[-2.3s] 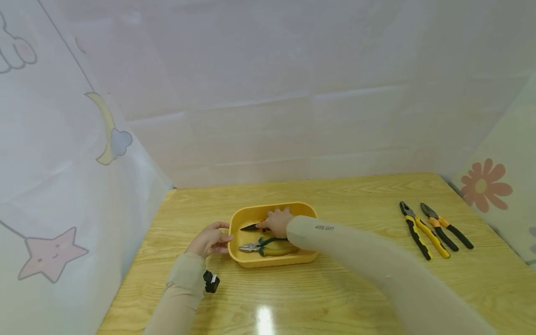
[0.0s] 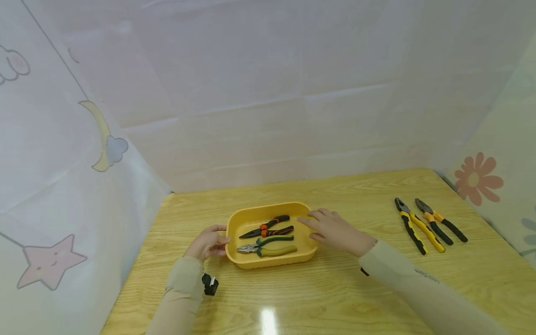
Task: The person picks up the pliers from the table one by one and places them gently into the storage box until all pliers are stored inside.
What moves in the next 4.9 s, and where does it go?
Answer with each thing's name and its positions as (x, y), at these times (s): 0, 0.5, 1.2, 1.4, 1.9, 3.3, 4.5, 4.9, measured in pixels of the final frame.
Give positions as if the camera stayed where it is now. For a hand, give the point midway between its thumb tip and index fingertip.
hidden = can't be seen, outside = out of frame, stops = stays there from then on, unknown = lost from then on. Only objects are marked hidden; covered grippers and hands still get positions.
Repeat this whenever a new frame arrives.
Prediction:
right hand: (310, 229) (318, 231) (338, 231) (341, 232) (352, 231) (384, 230) (402, 228) (404, 226)

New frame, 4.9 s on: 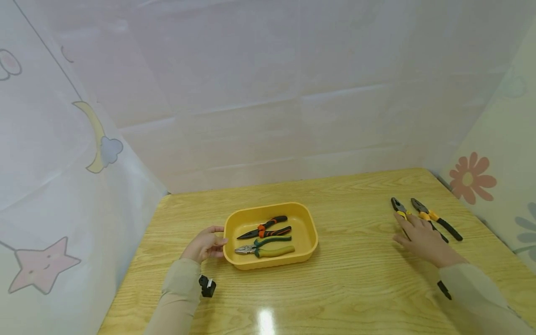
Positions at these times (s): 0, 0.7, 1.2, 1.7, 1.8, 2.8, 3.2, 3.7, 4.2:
yellow and black pliers: (405, 214) (407, 219) (406, 219) (407, 219) (407, 219) (401, 214) (396, 210) (390, 211) (385, 210)
right hand: (401, 226) (406, 226) (407, 223) (411, 221) (411, 220) (407, 221) (404, 218) (399, 219) (395, 221)

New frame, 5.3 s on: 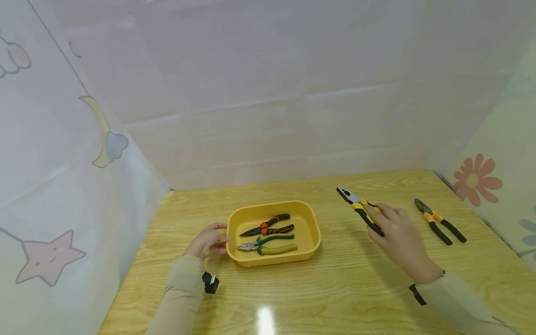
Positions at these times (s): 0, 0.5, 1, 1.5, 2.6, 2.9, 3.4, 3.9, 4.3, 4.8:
yellow and black pliers: (363, 209) (349, 208) (333, 209) (316, 216) (292, 224) (285, 228) (278, 227) (272, 223) (271, 221) (266, 220)
right hand: (370, 217) (357, 217) (343, 219) (325, 225) (300, 232) (294, 236) (285, 234) (278, 230) (275, 227) (270, 226)

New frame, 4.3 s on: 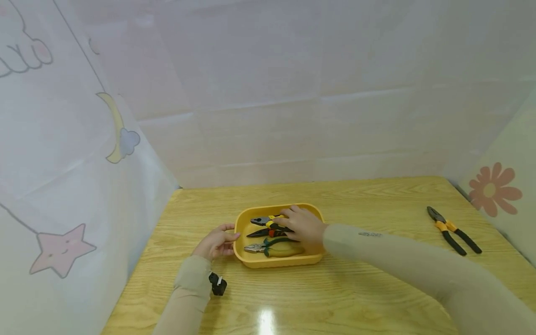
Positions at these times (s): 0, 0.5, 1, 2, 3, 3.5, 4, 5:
right hand: (283, 229) (278, 228) (276, 229) (293, 227) (327, 234) (347, 239) (369, 240) (409, 244)

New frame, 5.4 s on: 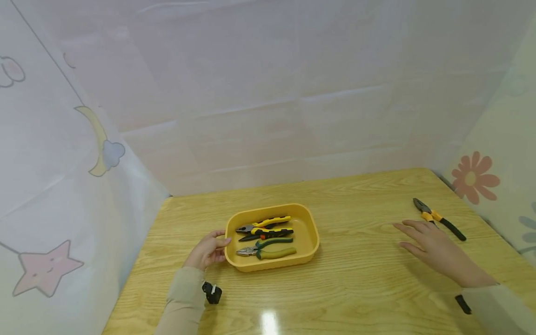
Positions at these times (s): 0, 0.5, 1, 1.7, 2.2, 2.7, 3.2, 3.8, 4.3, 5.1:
orange and black pliers: (435, 220) (435, 220) (435, 220) (435, 220) (435, 220) (433, 218) (435, 218) (432, 220) (432, 219) (416, 221)
right hand: (404, 236) (412, 233) (418, 231) (421, 228) (423, 225) (428, 223) (429, 218) (433, 218) (433, 220) (416, 225)

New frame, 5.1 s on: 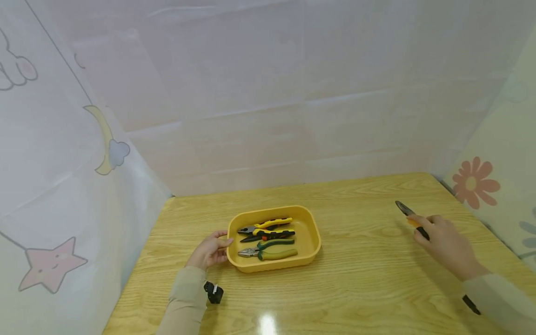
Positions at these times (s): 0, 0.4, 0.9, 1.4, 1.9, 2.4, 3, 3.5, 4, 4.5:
orange and black pliers: (417, 223) (413, 225) (403, 229) (391, 229) (376, 230) (366, 232) (349, 233) (335, 234) (324, 235) (312, 240)
right hand: (417, 228) (413, 229) (405, 234) (389, 232) (378, 236) (365, 238) (349, 238) (334, 239) (323, 241) (309, 245)

